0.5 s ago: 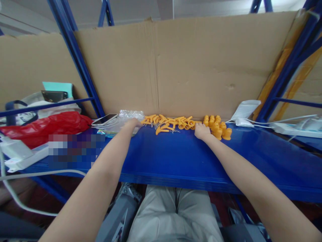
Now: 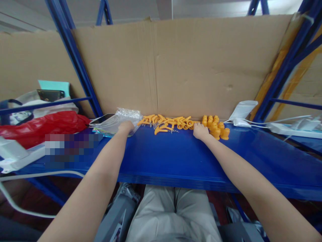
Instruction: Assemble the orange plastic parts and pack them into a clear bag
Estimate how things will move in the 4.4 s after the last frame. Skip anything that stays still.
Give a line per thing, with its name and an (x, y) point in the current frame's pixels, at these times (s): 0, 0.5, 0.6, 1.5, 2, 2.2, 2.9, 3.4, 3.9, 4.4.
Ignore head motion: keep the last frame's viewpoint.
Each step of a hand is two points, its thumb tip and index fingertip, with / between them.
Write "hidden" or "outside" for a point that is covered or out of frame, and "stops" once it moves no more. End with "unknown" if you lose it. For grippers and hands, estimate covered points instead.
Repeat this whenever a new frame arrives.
clear plastic bag with colorful header: (121, 122) (126, 114) (135, 112) (167, 129) (166, 130) (166, 129) (162, 127) (160, 125) (164, 125) (166, 126)
orange plastic leg-shaped part: hidden hidden hidden hidden (189, 122) (193, 112) (194, 115) (186, 122) (183, 126) (182, 126)
left hand: (134, 128)/(130, 126) (136, 117)/(135, 116) (142, 116)/(143, 115) (171, 129)/(170, 131) (184, 136)/(175, 132) (186, 136)/(174, 130) (177, 133)/(176, 133) (175, 126)/(174, 129) (175, 126)/(176, 129) (178, 127)/(180, 130)
right hand: (196, 128)/(194, 125) (196, 128)/(194, 125) (196, 128)/(194, 125) (186, 125)/(189, 120) (190, 122)/(191, 121) (194, 115)/(195, 112) (197, 117)/(196, 112) (189, 122)/(189, 119) (184, 125)/(186, 122) (180, 128)/(184, 124)

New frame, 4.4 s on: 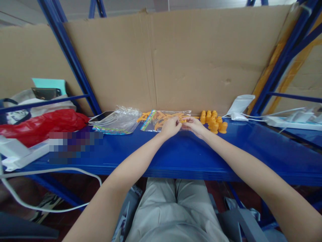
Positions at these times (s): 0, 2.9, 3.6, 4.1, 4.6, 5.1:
clear plastic bag with colorful header: (165, 121) (165, 129) (167, 131) stops
orange plastic leg-shaped part: (181, 121) (161, 133) stops
orange plastic leg-shaped part: hidden hidden hidden (188, 119) (189, 120) (193, 106)
left hand: (178, 123)/(179, 125) (150, 125)/(151, 127) (167, 118)/(163, 113) (164, 119)/(159, 114) stops
right hand: (180, 123)/(183, 120) (167, 135)/(168, 134) (169, 136)/(167, 133) (192, 119)/(188, 117) (189, 122)/(192, 119) (199, 103)/(199, 101)

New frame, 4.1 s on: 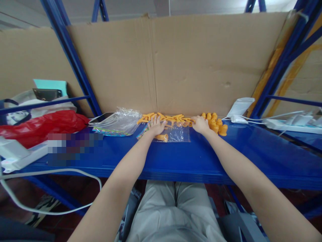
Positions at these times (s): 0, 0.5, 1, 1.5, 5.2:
orange plastic leg-shaped part: (188, 121) (190, 122) (193, 108) (200, 114) (167, 128)
left hand: (164, 121)/(159, 116) (164, 121)/(159, 116) (165, 121)/(160, 116) (165, 121)/(160, 117) (155, 113)/(161, 115)
right hand: (192, 121)/(189, 119) (189, 124)/(192, 121) (199, 105)/(199, 103) (202, 105)/(203, 105) (172, 131)/(172, 127)

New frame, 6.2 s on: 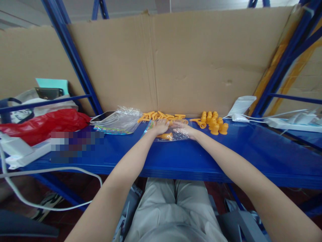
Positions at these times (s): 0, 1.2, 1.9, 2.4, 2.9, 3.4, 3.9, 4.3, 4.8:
orange plastic leg-shaped part: (199, 122) (190, 125) (188, 122) (180, 124) (175, 122) stops
left hand: (168, 121)/(167, 120) (164, 121)/(164, 119) (165, 121)/(164, 120) (164, 116)/(164, 119) (165, 116)/(166, 121) (164, 114)/(165, 123) (168, 115)/(164, 121) (170, 117)/(170, 119) (167, 119)/(168, 120)
right hand: (172, 131)/(168, 122) (194, 127)/(187, 124) (193, 121)/(189, 121) (185, 127)/(184, 124) (180, 125)/(178, 123) (180, 124)/(177, 122) (178, 124)/(176, 123) (177, 125)/(175, 123) (176, 125)/(173, 122)

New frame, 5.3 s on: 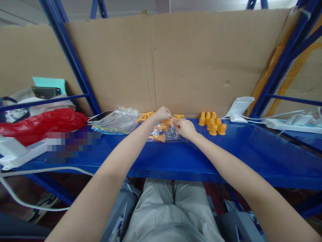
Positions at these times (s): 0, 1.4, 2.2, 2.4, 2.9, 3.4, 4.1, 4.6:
left hand: (170, 118)/(170, 119) (175, 117)/(175, 118) (159, 120)/(160, 125) (161, 128)/(161, 132) (161, 129)/(162, 132) (162, 127)/(163, 130) stops
right hand: (174, 125)/(173, 127) (174, 127)/(173, 131) (171, 129)/(171, 131) (170, 130)/(167, 129) (170, 131)/(165, 125) (175, 130)/(171, 128) (193, 120)/(188, 119) unknown

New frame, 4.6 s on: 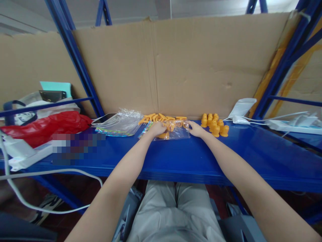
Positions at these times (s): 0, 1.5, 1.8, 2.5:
orange plastic leg-shaped part: hidden (193, 126) (193, 126) (184, 130)
orange plastic part with flared end: hidden (201, 113) (193, 118) hidden

